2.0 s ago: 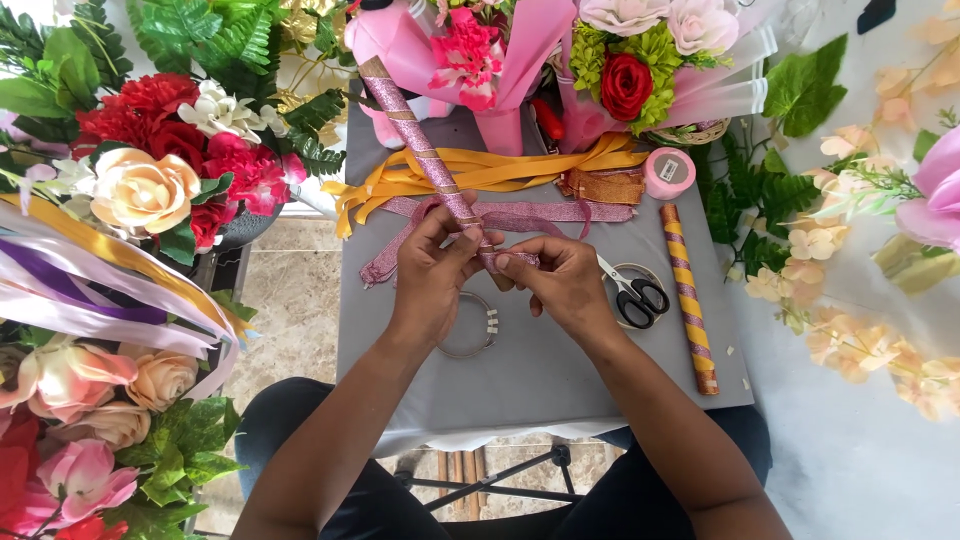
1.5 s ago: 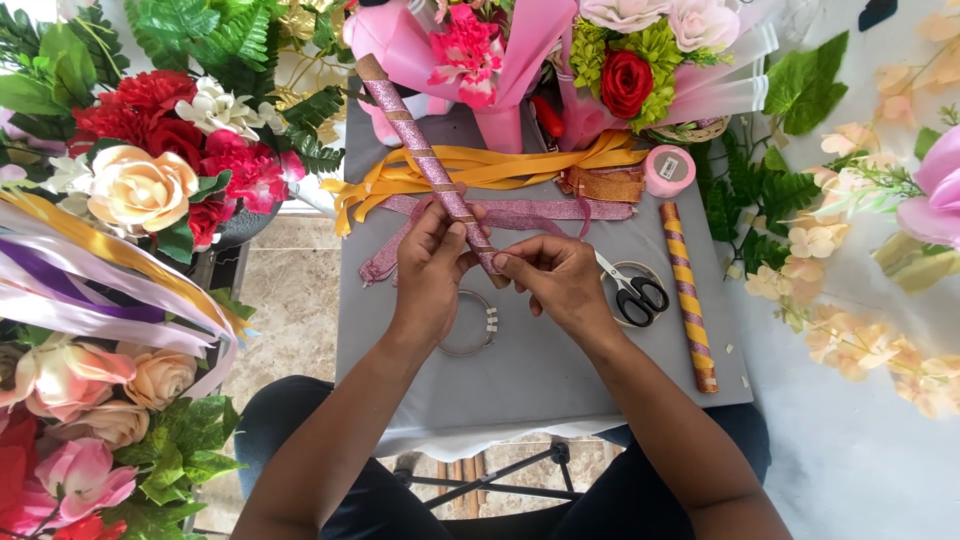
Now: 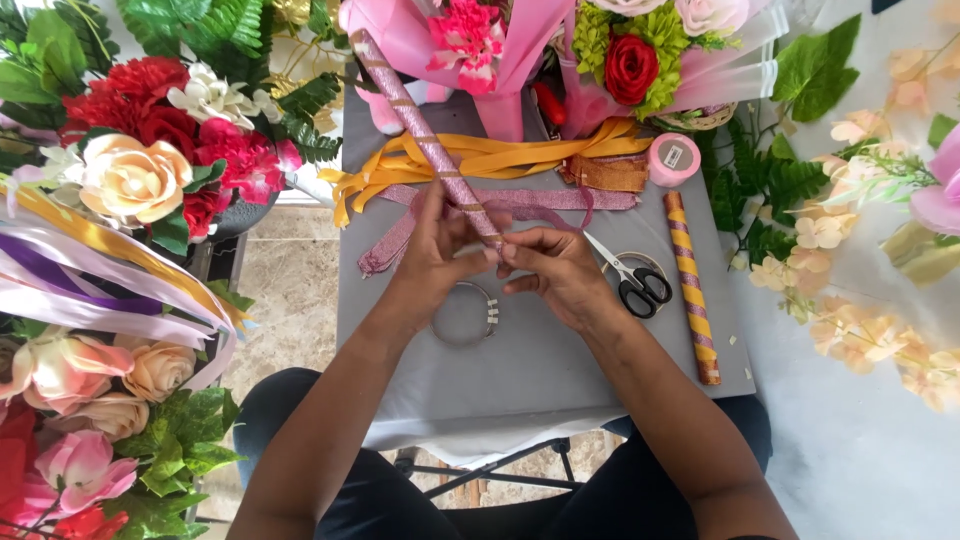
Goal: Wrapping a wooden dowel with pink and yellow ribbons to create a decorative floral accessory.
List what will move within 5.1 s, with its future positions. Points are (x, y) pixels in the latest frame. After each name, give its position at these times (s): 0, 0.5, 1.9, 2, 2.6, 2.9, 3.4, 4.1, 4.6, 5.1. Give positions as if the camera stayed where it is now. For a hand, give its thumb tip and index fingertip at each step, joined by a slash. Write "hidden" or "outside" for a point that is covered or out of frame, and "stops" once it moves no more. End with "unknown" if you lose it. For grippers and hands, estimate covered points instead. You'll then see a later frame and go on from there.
pink ribbon-wrapped wooden dowel: (430, 148) (395, 161) (427, 171) (427, 171) (435, 171) (431, 173) (419, 178) (412, 180) (416, 177) (465, 202)
left hand: (501, 260)/(456, 166) (478, 251)/(468, 199) (493, 267)/(484, 217) (493, 268)/(484, 216) (498, 272)/(488, 222) (496, 275)/(490, 223) (490, 299)/(494, 237) (490, 285)/(487, 231) (492, 284)/(489, 229) (512, 309)/(510, 257)
right hand: (505, 252)/(501, 243) (521, 267)/(514, 273) (505, 261)/(506, 268) (506, 260)/(507, 268) (506, 264)/(512, 272) (500, 276)/(507, 270) (536, 252)/(484, 262) (515, 278)/(488, 262) (495, 284)/(486, 265) (515, 283)/(522, 239)

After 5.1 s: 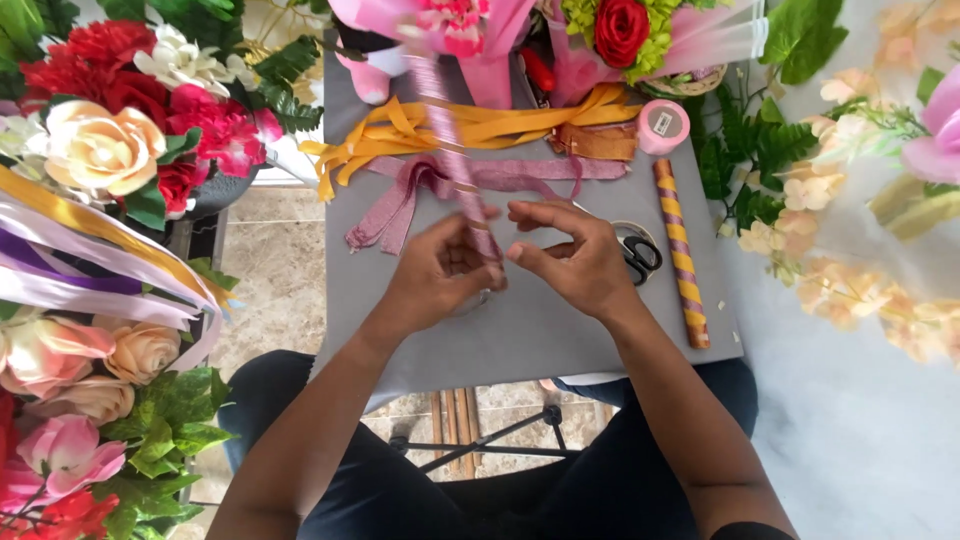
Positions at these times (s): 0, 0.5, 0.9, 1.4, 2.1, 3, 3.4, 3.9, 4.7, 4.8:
pink ribbon-wrapped wooden dowel: (456, 162) (552, 234) (537, 261) stops
yellow satin ribbon strip: hidden hidden hidden (397, 127) (415, 166) (461, 162) (491, 160) (500, 157) (506, 153) (505, 150)
left hand: (505, 277)/(502, 225) (428, 223)/(438, 211) (342, 168)/(348, 162) (366, 172)/(367, 163) (358, 146)/(367, 152) (369, 154)/(382, 150) (469, 238)/(469, 254) (467, 251)/(472, 263) (481, 235)/(498, 232) (483, 236)/(498, 231)
right hand: (507, 250)/(513, 206) (574, 277)/(577, 258) (566, 288)/(560, 279) (418, 135)/(417, 135) (439, 173)/(430, 163) (511, 277)/(496, 268) (493, 279)/(490, 286) (495, 279)/(491, 283) (503, 221)/(505, 228) (503, 218)/(504, 227)

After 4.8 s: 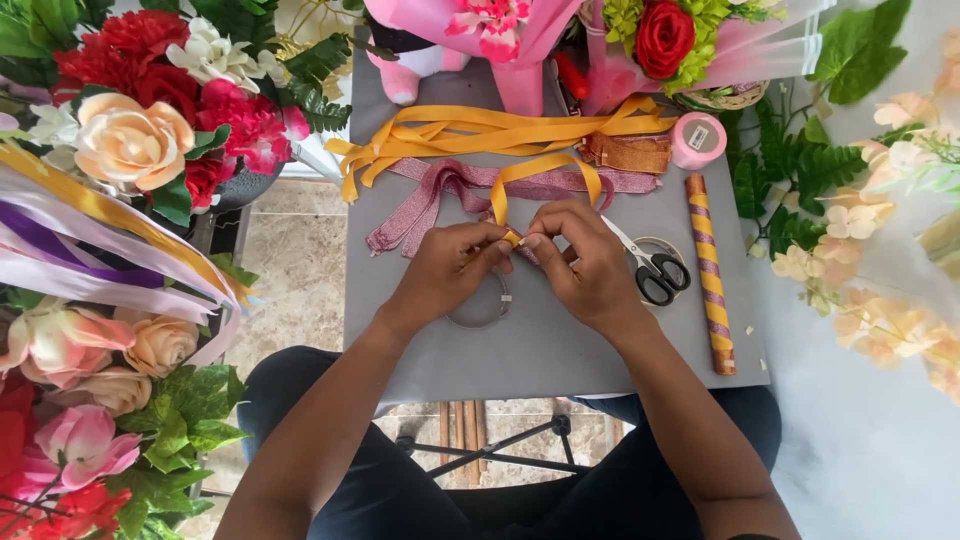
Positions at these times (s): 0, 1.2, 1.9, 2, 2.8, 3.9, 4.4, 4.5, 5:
pink ribbon-wrapped wooden dowel: (561, 270) (561, 270) (561, 270) (561, 270) (561, 270) (582, 283) (591, 268) (600, 272) (561, 273)
yellow satin ribbon strip: (537, 162) (529, 166) (526, 165) (525, 167) (558, 241) (662, 310) (642, 312) (659, 301) (623, 327)
left hand: (509, 249)/(525, 244) (517, 255)/(528, 247) (489, 245)/(493, 254) (482, 245)/(487, 253) (551, 222)/(579, 183) (518, 248)/(542, 217) (562, 237)/(571, 197) (568, 236)/(574, 187) (574, 221)/(579, 158)
right hand: (532, 232)/(531, 241) (525, 233)/(527, 242) (527, 242)/(521, 241) (535, 241)/(529, 229) (565, 236)/(576, 215) (688, 213)/(688, 200) (651, 221)/(643, 210) (709, 208)/(708, 193) (625, 226)/(620, 221)

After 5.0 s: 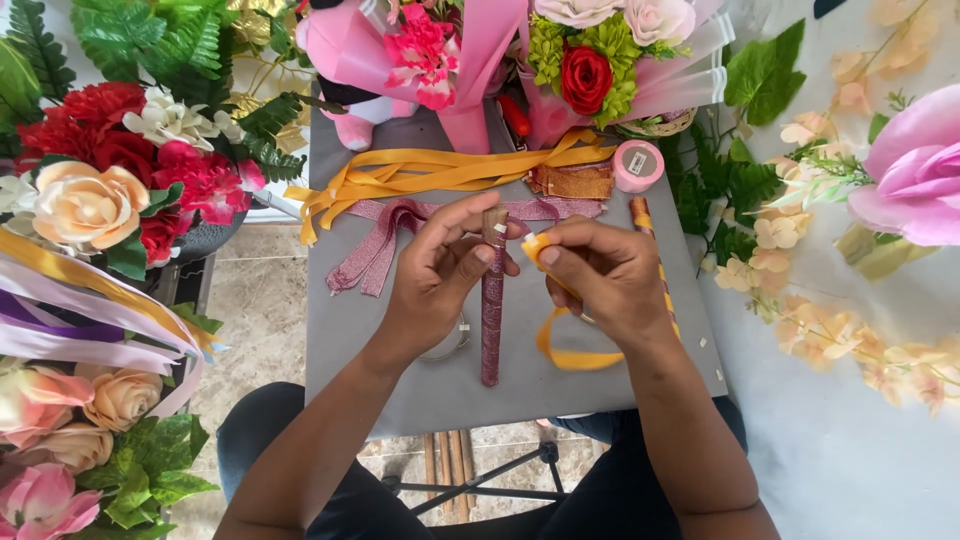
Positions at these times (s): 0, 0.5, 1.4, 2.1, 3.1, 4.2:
yellow satin ribbon strip: (552, 348) (548, 338) (536, 339) (534, 342) (531, 340) (551, 343)
left hand: (491, 252)/(495, 193) (504, 267)/(504, 201) (488, 253)/(501, 206) (475, 247)/(501, 228) (505, 285)/(489, 242) (498, 272)/(479, 213)
right hand: (546, 253)/(540, 248) (516, 252)/(529, 228) (509, 261)/(524, 241) (507, 274)/(517, 259) (515, 265)/(531, 245) (504, 247)/(508, 245)

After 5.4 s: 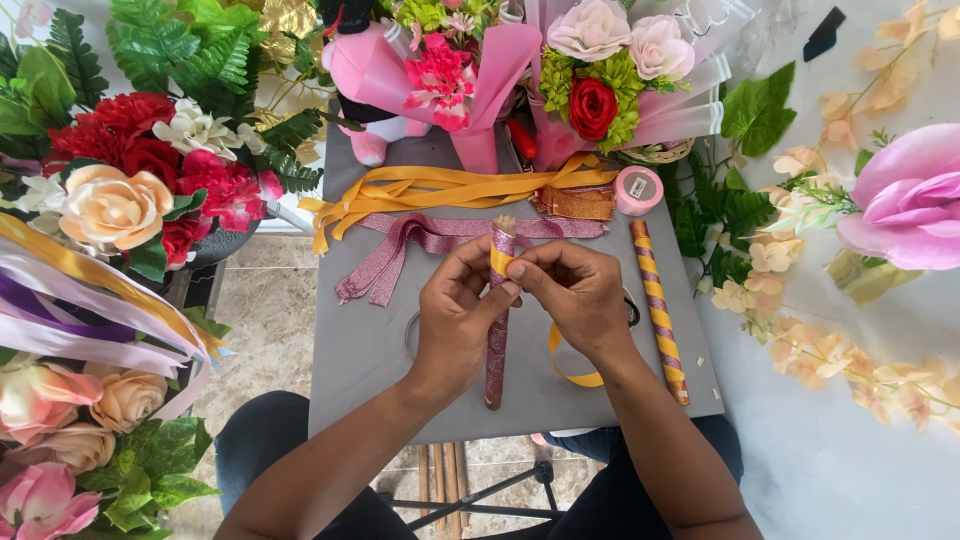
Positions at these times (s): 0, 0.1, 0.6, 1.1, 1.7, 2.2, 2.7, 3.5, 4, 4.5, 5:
pink ribbon-wrapped wooden dowel: (498, 314) (495, 314) (493, 311) (493, 302) (493, 297) (492, 297) (495, 297) (497, 294) (506, 288) (502, 278) (497, 277)
yellow satin ribbon strip: (555, 345) (555, 342) (554, 339) (558, 339) (559, 338) (561, 336) (557, 333) (567, 333) (565, 330) (562, 330) (506, 254)

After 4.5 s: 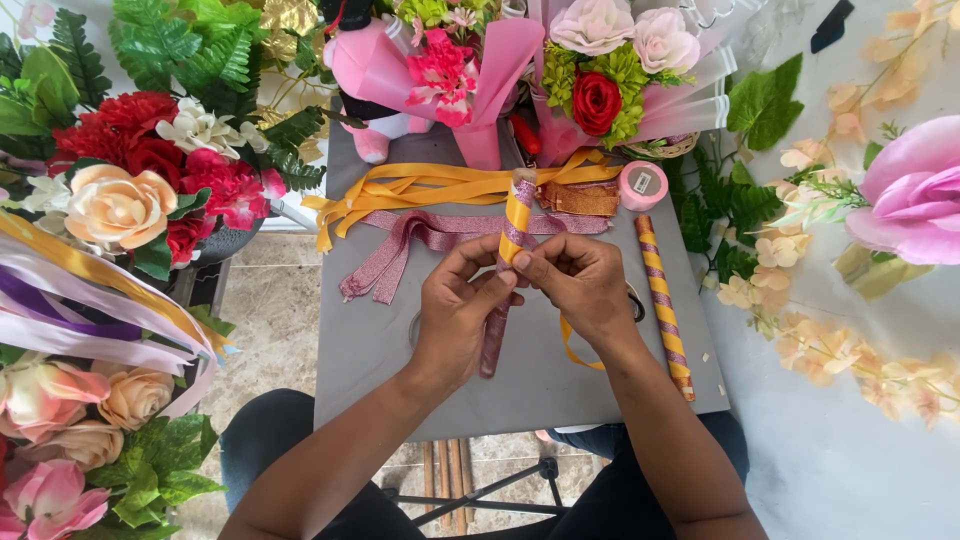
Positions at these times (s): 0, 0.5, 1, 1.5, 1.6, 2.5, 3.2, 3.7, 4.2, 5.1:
pink ribbon-wrapped wooden dowel: (506, 274) (500, 274) (499, 273) (508, 263) (509, 262) (510, 266) (509, 259) (508, 255) (515, 252) (503, 238)
yellow satin ribbon strip: (566, 327) (509, 250) stops

